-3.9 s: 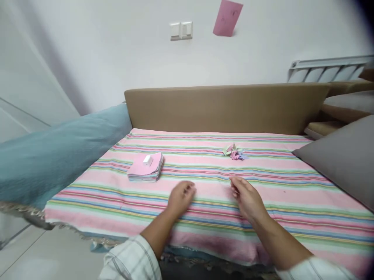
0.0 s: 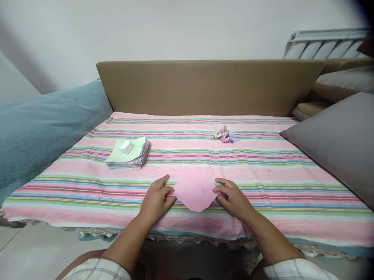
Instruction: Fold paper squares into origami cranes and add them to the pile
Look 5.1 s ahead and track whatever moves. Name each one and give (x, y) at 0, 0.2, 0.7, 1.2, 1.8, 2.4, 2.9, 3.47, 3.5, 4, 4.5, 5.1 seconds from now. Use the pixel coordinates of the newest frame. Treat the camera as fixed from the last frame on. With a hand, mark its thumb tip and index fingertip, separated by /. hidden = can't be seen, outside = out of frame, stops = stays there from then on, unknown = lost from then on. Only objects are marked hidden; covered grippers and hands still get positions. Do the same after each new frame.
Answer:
pink paper square: (195, 190) (195, 184) (196, 185) (196, 185) (196, 184) (199, 184) (205, 182) (204, 181) (204, 181) (204, 182) (205, 182) (197, 186)
left hand: (173, 196)/(174, 191) (174, 193)/(173, 192) (175, 190)/(170, 195) (177, 192)/(178, 187) (207, 223)/(205, 194) (207, 220)/(205, 194) (205, 218)/(205, 193) (205, 217)/(204, 193) (205, 217)/(204, 193) (208, 217)/(206, 194) (208, 217)/(206, 195) (206, 221)/(205, 195)
right hand: (218, 196)/(212, 192) (216, 192)/(213, 191) (216, 188)/(217, 193) (215, 189)/(219, 196) (214, 189)/(219, 195) (222, 183)/(223, 190) (219, 186)/(221, 191) (218, 190)/(222, 193) (218, 190)/(222, 193) (214, 196)/(207, 190) (230, 196)/(218, 193) (212, 203)/(200, 196)

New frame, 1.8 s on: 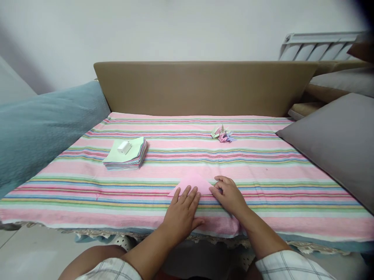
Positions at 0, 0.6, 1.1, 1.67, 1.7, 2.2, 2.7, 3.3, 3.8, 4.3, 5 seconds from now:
left hand: (204, 222)/(202, 194) (204, 219)/(203, 194) (203, 217)/(203, 193) (203, 216)/(202, 193) (203, 216)/(202, 193) (205, 216)/(204, 193) (205, 215)/(204, 194) (204, 220)/(202, 194) (190, 224)/(189, 197) (189, 227)/(194, 204) (173, 216)/(174, 202)
right hand: (212, 188)/(216, 194) (219, 182)/(221, 189) (216, 185)/(218, 190) (216, 189)/(219, 192) (216, 189)/(219, 192) (211, 195)/(205, 190) (227, 195)/(216, 192) (210, 202)/(197, 195) (212, 201)/(201, 197) (214, 201)/(203, 197) (226, 195)/(218, 197)

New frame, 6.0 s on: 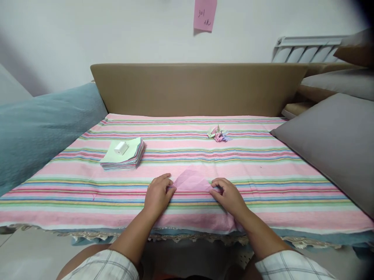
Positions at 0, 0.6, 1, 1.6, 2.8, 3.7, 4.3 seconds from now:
pink paper square: (191, 181) (191, 184) (191, 182) (195, 199) (190, 190) stops
left hand: (173, 188)/(173, 187) (176, 192)/(178, 187) (179, 187)/(176, 188) (187, 202)/(192, 197) (183, 197)/(188, 187) (185, 198)/(186, 188) (184, 201)/(184, 188)
right hand: (211, 190)/(212, 187) (207, 194)/(205, 189) (207, 192)/(206, 180) (210, 204)/(201, 189) (198, 189)/(204, 195) (198, 189)/(205, 195) (192, 206)/(187, 199)

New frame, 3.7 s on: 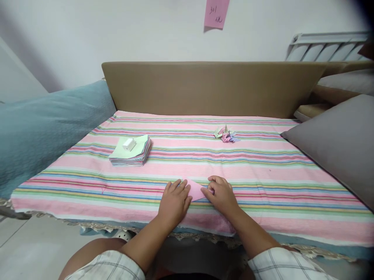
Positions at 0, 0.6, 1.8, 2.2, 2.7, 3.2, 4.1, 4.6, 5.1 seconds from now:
left hand: (190, 197)/(192, 187) (189, 199)/(190, 187) (189, 199)/(187, 183) (187, 190)/(187, 183) (182, 174)/(184, 172) (190, 203)/(187, 181) (189, 201)/(184, 186) (190, 198)/(195, 200) (190, 199)/(198, 201)
right hand: (203, 189)/(210, 195) (198, 206)/(192, 197) (197, 213)/(193, 201) (193, 215)/(190, 199) (192, 215)/(190, 200) (198, 208)/(195, 200) (209, 192)/(206, 187) (215, 190)/(210, 191) (218, 186)/(212, 181)

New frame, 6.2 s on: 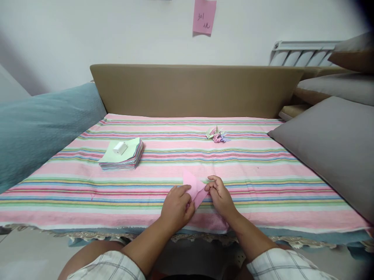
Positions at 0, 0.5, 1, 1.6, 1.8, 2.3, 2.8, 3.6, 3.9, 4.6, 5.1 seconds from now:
pink paper square: (195, 190) (187, 194) (186, 196) (183, 188) (182, 187) (182, 184) (185, 186) (185, 183) (184, 183) (184, 185) (184, 188)
left hand: (191, 202)/(191, 205) (174, 200)/(171, 206) (167, 200)/(169, 194) (167, 185)/(162, 192) (166, 185)/(162, 185) (171, 223)/(178, 191) (173, 189)/(168, 192) (194, 221)/(193, 195) (193, 220)/(193, 195) (183, 203)/(185, 195) (183, 199)/(186, 197)
right hand: (211, 188)/(208, 179) (205, 193)/(199, 192) (195, 206)/(195, 191) (207, 197)/(196, 190) (208, 196)/(195, 192) (200, 193)/(193, 191) (199, 187)/(203, 194) (200, 188)/(201, 175) (198, 195)/(193, 192) (201, 195)/(197, 193) (190, 215)/(191, 207)

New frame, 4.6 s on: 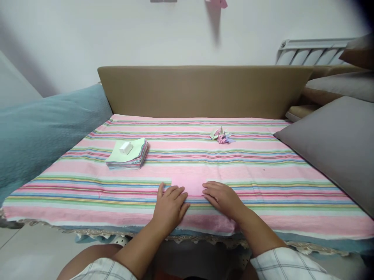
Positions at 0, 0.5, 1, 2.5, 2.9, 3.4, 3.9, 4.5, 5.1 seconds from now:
pink paper square: (189, 185) (189, 188) (195, 190) (193, 187) (194, 187) (193, 187) (193, 186) (196, 190) (195, 197)
left hand: (188, 203)/(190, 195) (188, 199)/(190, 197) (190, 200)/(190, 200) (188, 199)/(192, 192) (188, 198)/(188, 192) (187, 198)/(188, 189) (188, 198)/(185, 193) (184, 199)/(192, 198) (187, 195)/(191, 198)
right hand: (206, 195)/(202, 194) (196, 215)/(196, 207) (204, 199)/(201, 195) (198, 190)/(205, 194) (194, 192)/(202, 184) (205, 190)/(203, 182) (203, 192)/(201, 184) (206, 194)/(198, 192) (202, 200)/(194, 200)

